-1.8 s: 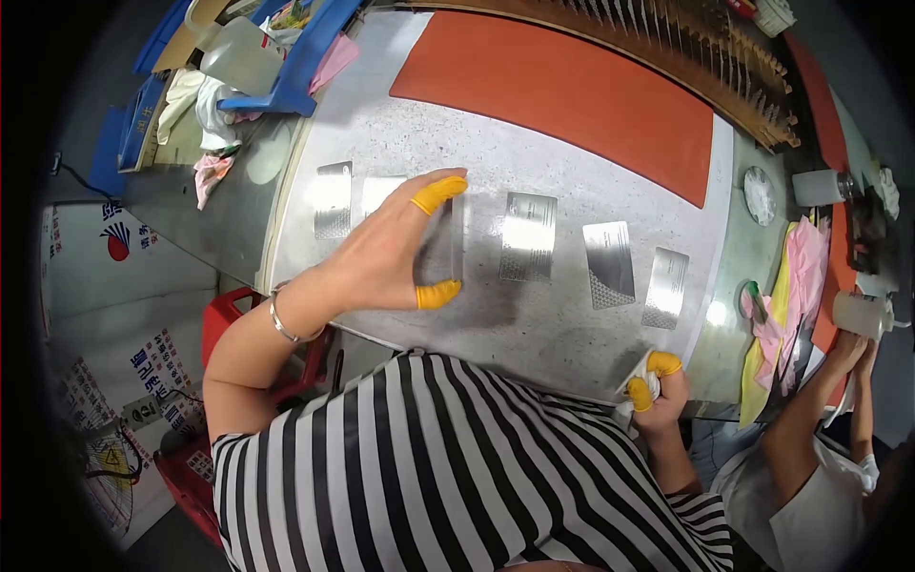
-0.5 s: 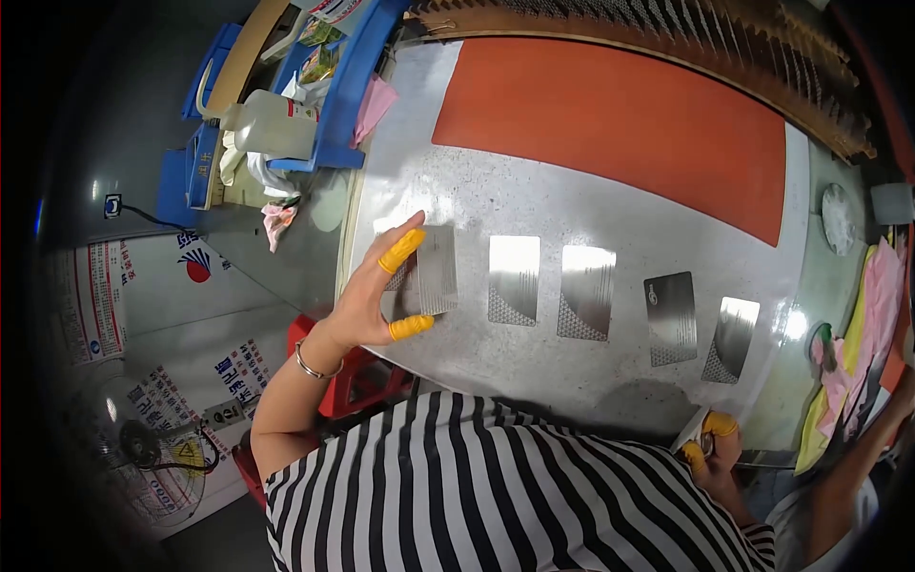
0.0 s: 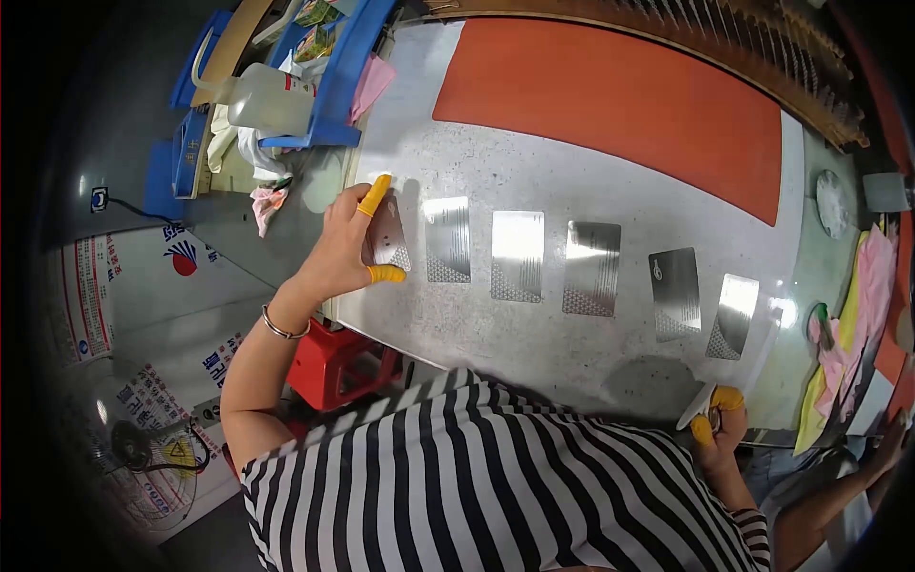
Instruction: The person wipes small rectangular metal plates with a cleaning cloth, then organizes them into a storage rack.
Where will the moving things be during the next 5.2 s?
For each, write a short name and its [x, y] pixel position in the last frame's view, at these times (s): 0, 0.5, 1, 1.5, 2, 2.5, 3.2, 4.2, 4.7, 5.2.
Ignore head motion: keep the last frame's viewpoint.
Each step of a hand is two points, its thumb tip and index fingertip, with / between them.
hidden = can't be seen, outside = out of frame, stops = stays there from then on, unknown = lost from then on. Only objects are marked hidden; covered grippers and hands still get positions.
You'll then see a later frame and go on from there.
white cleaning cloth with round pad: [701, 410] [699, 423] [724, 408] [778, 383] [373, 62] [341, 39] [634, 227] [705, 288] [706, 349] [716, 420]
left hand: [396, 278]/[388, 183] [387, 281]/[374, 203] [664, 342]/[675, 248] [382, 207]/[322, 156] [320, 102]/[272, 95] [316, 99]/[284, 94] [306, 130]/[258, 123] [662, 395]/[696, 349] [665, 396]/[699, 344] [628, 390]/[644, 341]
right hand: [687, 417]/[703, 401] [707, 407]/[713, 393] [772, 366]/[773, 347] [830, 273]/[812, 247] outside/[292, 5] outside outside/[495, 26] [704, 240]/[716, 226] [701, 285]/[716, 270] [706, 350]/[723, 342]

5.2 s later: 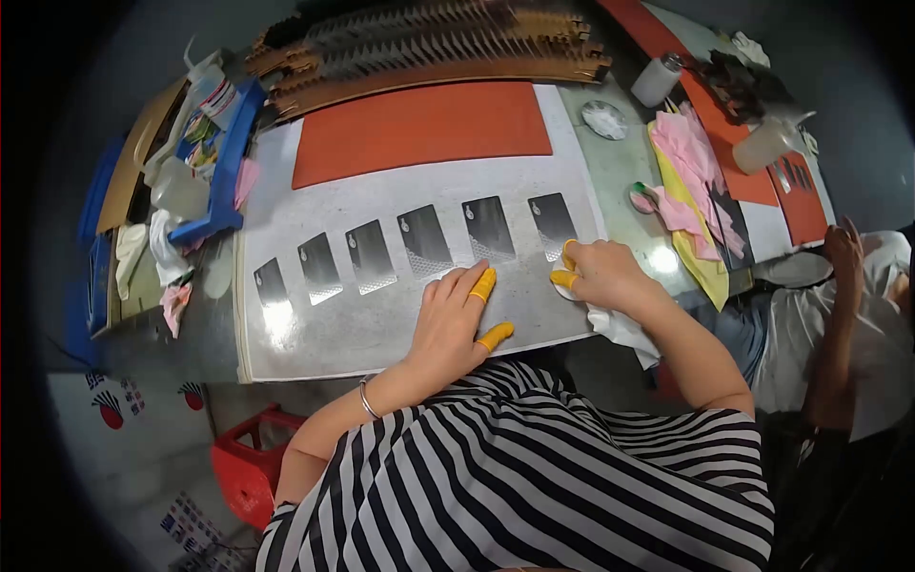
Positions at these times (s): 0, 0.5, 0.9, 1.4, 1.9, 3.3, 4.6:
white cleaning cloth with round pad: [612, 320] [533, 272] [553, 318] [491, 297] [433, 275] [404, 343] [387, 313]
left hand: [508, 330]/[493, 280] [510, 337]/[484, 302] [449, 335]/[426, 289] [452, 346]/[429, 308] [403, 347]/[379, 307] [316, 348]/[297, 326] [347, 349]/[326, 316]
right hand: [559, 271]/[572, 261] [480, 223]/[499, 215] [489, 273]/[505, 261] [434, 250]/[450, 238] [378, 234]/[388, 221] [345, 309]/[353, 294] [325, 272]/[332, 258]

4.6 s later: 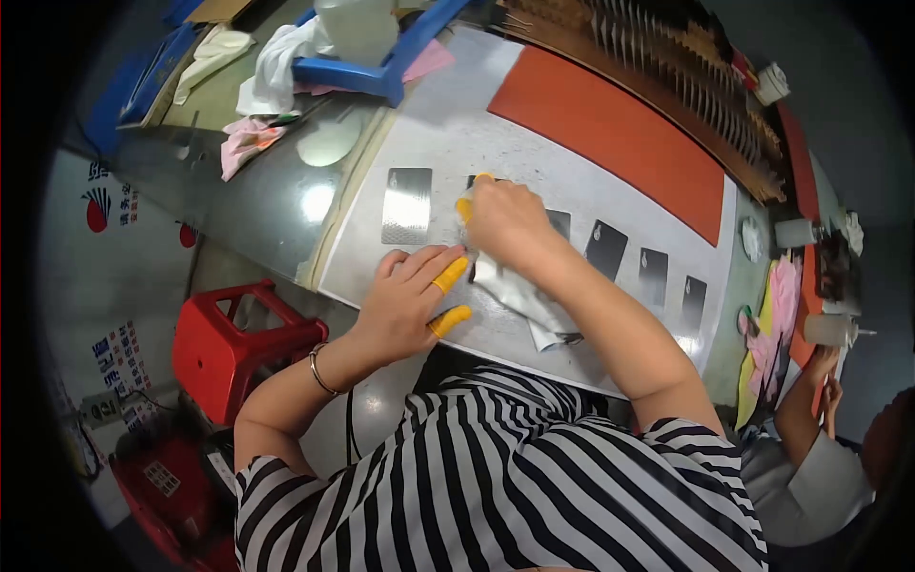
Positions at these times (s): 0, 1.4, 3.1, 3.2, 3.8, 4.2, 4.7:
rectangular metal plate: [559, 229] [554, 261] hidden hidden hidden hidden hidden
rectangular metal plate: [692, 306] [692, 306] [692, 306] [692, 306] [738, 250] [746, 96] hidden
white cleaning cloth with round pad: [518, 296] [713, 378] [724, 360] stops
left hand: [460, 312]/[459, 267] [524, 293]/[543, 200] [747, 253]/[756, 191] [721, 308]/[734, 232] [720, 274]/[757, 210] [742, 111]/[745, 82] [773, 173]/[763, 134]
right hand: [475, 217]/[486, 205] [732, 314]/[728, 319] [735, 297]/[731, 299] [735, 295]/[731, 298] [730, 295]/[729, 297] [732, 304]/[726, 305] [740, 298]/[734, 299]

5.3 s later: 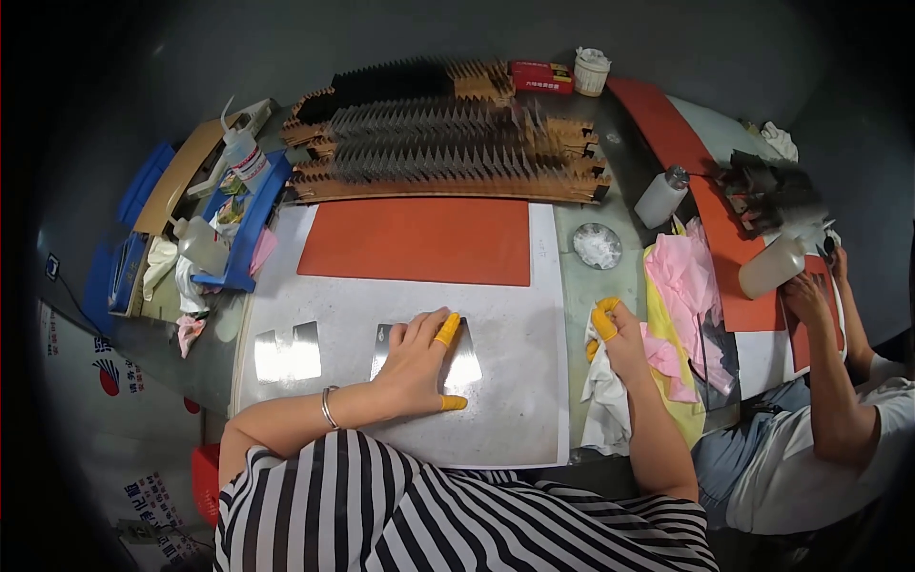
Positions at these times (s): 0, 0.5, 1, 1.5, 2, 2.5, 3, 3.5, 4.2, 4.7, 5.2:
rectangular metal plate: [385, 350] [385, 350] [385, 350] [385, 350] [385, 350] [426, 211] [554, 105] hidden hidden hidden hidden
rectangular metal plate: [462, 353] [462, 345] [485, 132] [550, 109] hidden hidden hidden hidden hidden hidden hidden
white cleaning cloth with round pad: [605, 392] [605, 382] [603, 394] [605, 392] [607, 385] [603, 390] [606, 391] [608, 390] [641, 381] stops
left hand: [462, 402]/[447, 327] [453, 380]/[441, 312] [487, 168]/[476, 97] [547, 132]/[550, 98] [384, 387]/[391, 295] [416, 249]/[429, 159] [553, 126]/[551, 93] [461, 125]/[467, 77] [290, 396]/[276, 326] [279, 388]/[270, 325] [278, 389]/[270, 332]
right hand: [594, 313]/[594, 316] [597, 303]/[594, 305] [588, 319]/[587, 321] [591, 328]/[592, 331] [601, 301]/[598, 304] [593, 314]/[593, 316] [591, 326]/[592, 326] [603, 316]/[601, 313] [641, 292]/[638, 288] [654, 290]/[651, 286] [653, 289]/[650, 288]

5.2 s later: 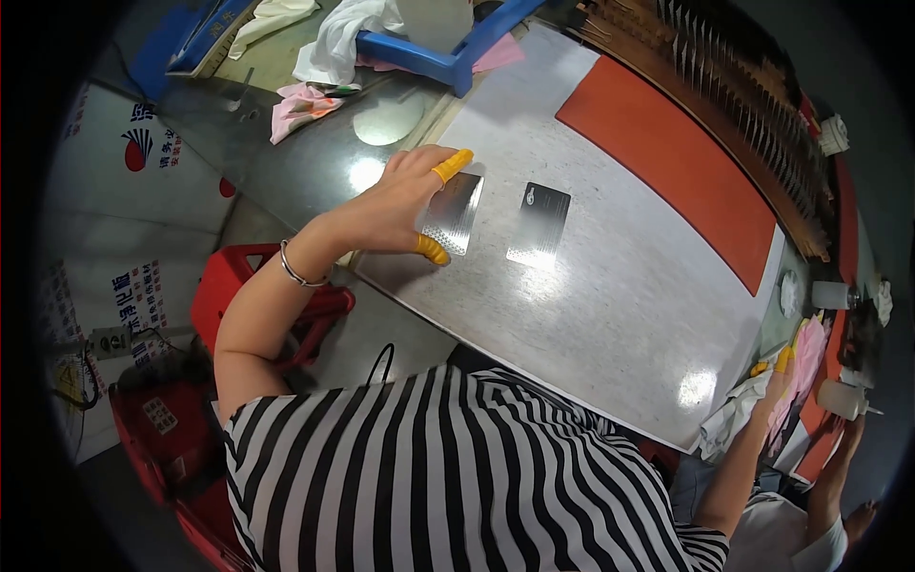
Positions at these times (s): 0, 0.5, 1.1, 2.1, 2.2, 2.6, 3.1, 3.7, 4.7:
rectangular metal plate: [453, 213] [446, 220] [450, 227] [640, 219] [666, 252] [693, 282] [715, 226] [654, 15] [657, 23]
left hand: [433, 251]/[460, 171] [435, 251]/[455, 174] [440, 255]/[465, 174] [568, 244]/[634, 167] [594, 273]/[659, 210] [635, 303]/[679, 244] [659, 252]/[684, 143] [633, 53]/outside [620, 41]/[652, 3]
right hand: [784, 351]/[781, 347] [784, 351]/[780, 347] [782, 347]/[779, 342] [754, 340]/[752, 340] [752, 340]/[749, 342] [753, 347]/[750, 344] [755, 349]/[754, 347] [763, 356]/[761, 354] [764, 365]/[764, 362]

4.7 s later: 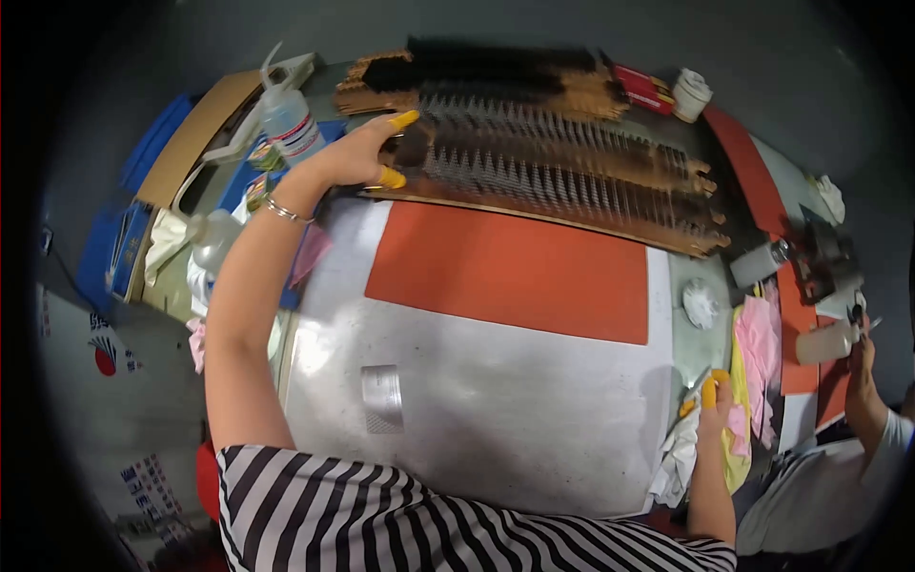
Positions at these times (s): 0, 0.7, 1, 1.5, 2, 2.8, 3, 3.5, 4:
rectangular metal plate: [382, 399] [382, 399] [382, 399] [382, 399] [382, 399] [382, 399] [382, 399] [385, 408] [364, 184]
white cleaning cloth with round pad: [678, 450] [687, 442] [697, 435] [720, 431] [729, 442] [690, 434] [683, 431] [672, 436] [659, 442]
left hand: [398, 181]/[416, 116] [365, 300]/[352, 255] [393, 262]/[381, 228] [462, 214]/[449, 195] [474, 229]/[468, 200] [383, 308]/[372, 268] [374, 435]/[354, 338] [391, 432]/[385, 364] [376, 231]/[367, 140]
right hand: [710, 381]/[711, 377] [715, 366]/[713, 364] [730, 356]/[728, 357] [746, 358]/[741, 364] [757, 357]/[750, 368] [735, 369]/[732, 361] [724, 379]/[728, 353] [728, 370]/[727, 358] [713, 369]/[708, 367]

